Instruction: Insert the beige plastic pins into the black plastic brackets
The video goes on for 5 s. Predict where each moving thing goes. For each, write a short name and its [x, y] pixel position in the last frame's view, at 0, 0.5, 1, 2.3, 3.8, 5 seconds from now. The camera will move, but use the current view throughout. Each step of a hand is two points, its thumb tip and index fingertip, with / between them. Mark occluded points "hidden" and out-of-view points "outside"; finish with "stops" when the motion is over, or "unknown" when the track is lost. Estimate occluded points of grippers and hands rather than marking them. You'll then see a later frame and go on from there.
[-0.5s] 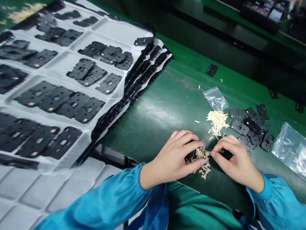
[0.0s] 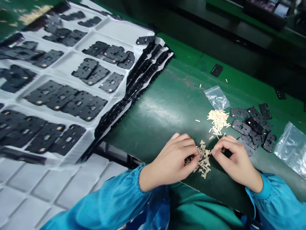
beige plastic pin: hidden [205, 155] [209, 146] [217, 139] [222, 136] [225, 139]
left hand: [199, 155]/[195, 162] [206, 154]/[204, 159] [207, 155]/[208, 150] [210, 139]/[216, 140] [215, 138]/[220, 138] [214, 132]/[208, 136]
right hand: [213, 150]/[214, 157] [210, 154]/[212, 159] [216, 144]/[219, 151] [221, 141]/[218, 148] [226, 140]/[224, 147] [226, 140]/[225, 145]

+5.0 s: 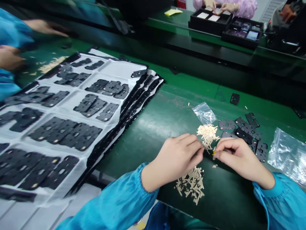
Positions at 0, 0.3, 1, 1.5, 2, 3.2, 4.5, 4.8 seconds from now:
beige plastic pin: [214, 154] [212, 154] [211, 150] [204, 158] [208, 150] hidden hidden hidden
black plastic bracket: hidden hidden hidden hidden hidden [193, 78] [214, 131] [211, 131]
left hand: [203, 148]/[199, 153] [209, 156]/[214, 162] [208, 154]/[212, 159] [202, 161]/[202, 168] [205, 154]/[210, 140] [194, 77]/[188, 77] [214, 134]/[208, 142] [211, 133]/[206, 143]
right hand: [216, 155]/[215, 161] [216, 154]/[217, 162] [214, 152]/[211, 156] [215, 150]/[216, 159] [209, 155]/[210, 155] [249, 147]/[249, 138] [229, 138]/[232, 125] [229, 139]/[229, 141]

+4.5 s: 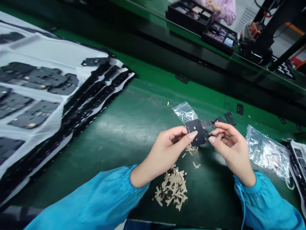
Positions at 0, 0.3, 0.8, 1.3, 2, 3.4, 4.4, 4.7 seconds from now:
black plastic bracket: [196, 132] [193, 133] [196, 137] [198, 142] [196, 151] [191, 135] [197, 148] [198, 147]
left hand: [196, 135]/[190, 144] [193, 135]/[187, 146] [197, 142]/[192, 151] [198, 145]/[199, 149] [197, 154]/[198, 157] [191, 139]/[193, 128] [197, 151]/[200, 157] [198, 152]/[202, 157]
right hand: [210, 138]/[213, 125] [211, 139]/[211, 141] [209, 142]/[209, 149] [213, 139]/[211, 139] [208, 144]/[208, 146] [209, 151]/[209, 153] [202, 153]/[202, 157] [204, 152]/[205, 156]

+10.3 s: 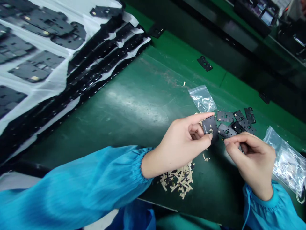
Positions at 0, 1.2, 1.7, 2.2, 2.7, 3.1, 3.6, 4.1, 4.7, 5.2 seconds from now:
left hand: [211, 137]/[214, 115] [212, 138]/[217, 115] [212, 139]/[217, 116] [213, 138]/[217, 115] [213, 139]/[216, 116] [213, 138]/[218, 115] [214, 139]/[217, 115] [216, 137]/[217, 114] [218, 137]/[218, 115] [218, 135]/[217, 116]
right hand: [229, 141]/[226, 145] [225, 141]/[223, 145] [224, 141]/[222, 144] [225, 141]/[223, 144] [225, 142]/[224, 146] [224, 142]/[223, 145] [224, 141]/[224, 146] [228, 136]/[226, 141] [223, 142]/[223, 147] [223, 144]/[220, 153]

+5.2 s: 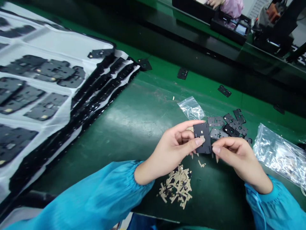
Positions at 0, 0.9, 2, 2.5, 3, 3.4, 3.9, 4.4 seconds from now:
black plastic bracket: [202, 138] [204, 143] [201, 134] [246, 98] hidden hidden hidden hidden
black plastic bracket: [224, 91] [224, 91] [224, 91] [224, 91] [249, 98] [229, 126] [223, 127] [223, 127]
left hand: [205, 140]/[205, 123] [207, 142]/[207, 132] [204, 136]/[200, 128] [197, 131]/[198, 123] [182, 143]/[185, 140] [178, 170]/[183, 161] [187, 178]/[188, 171] [180, 168]/[185, 165]
right hand: [210, 148]/[210, 157] [210, 152]/[209, 151] [203, 141]/[206, 144] [240, 102]/[244, 103] [239, 98]/[243, 96] [220, 126]/[222, 121] [191, 172]/[193, 174] [190, 169]/[191, 173]

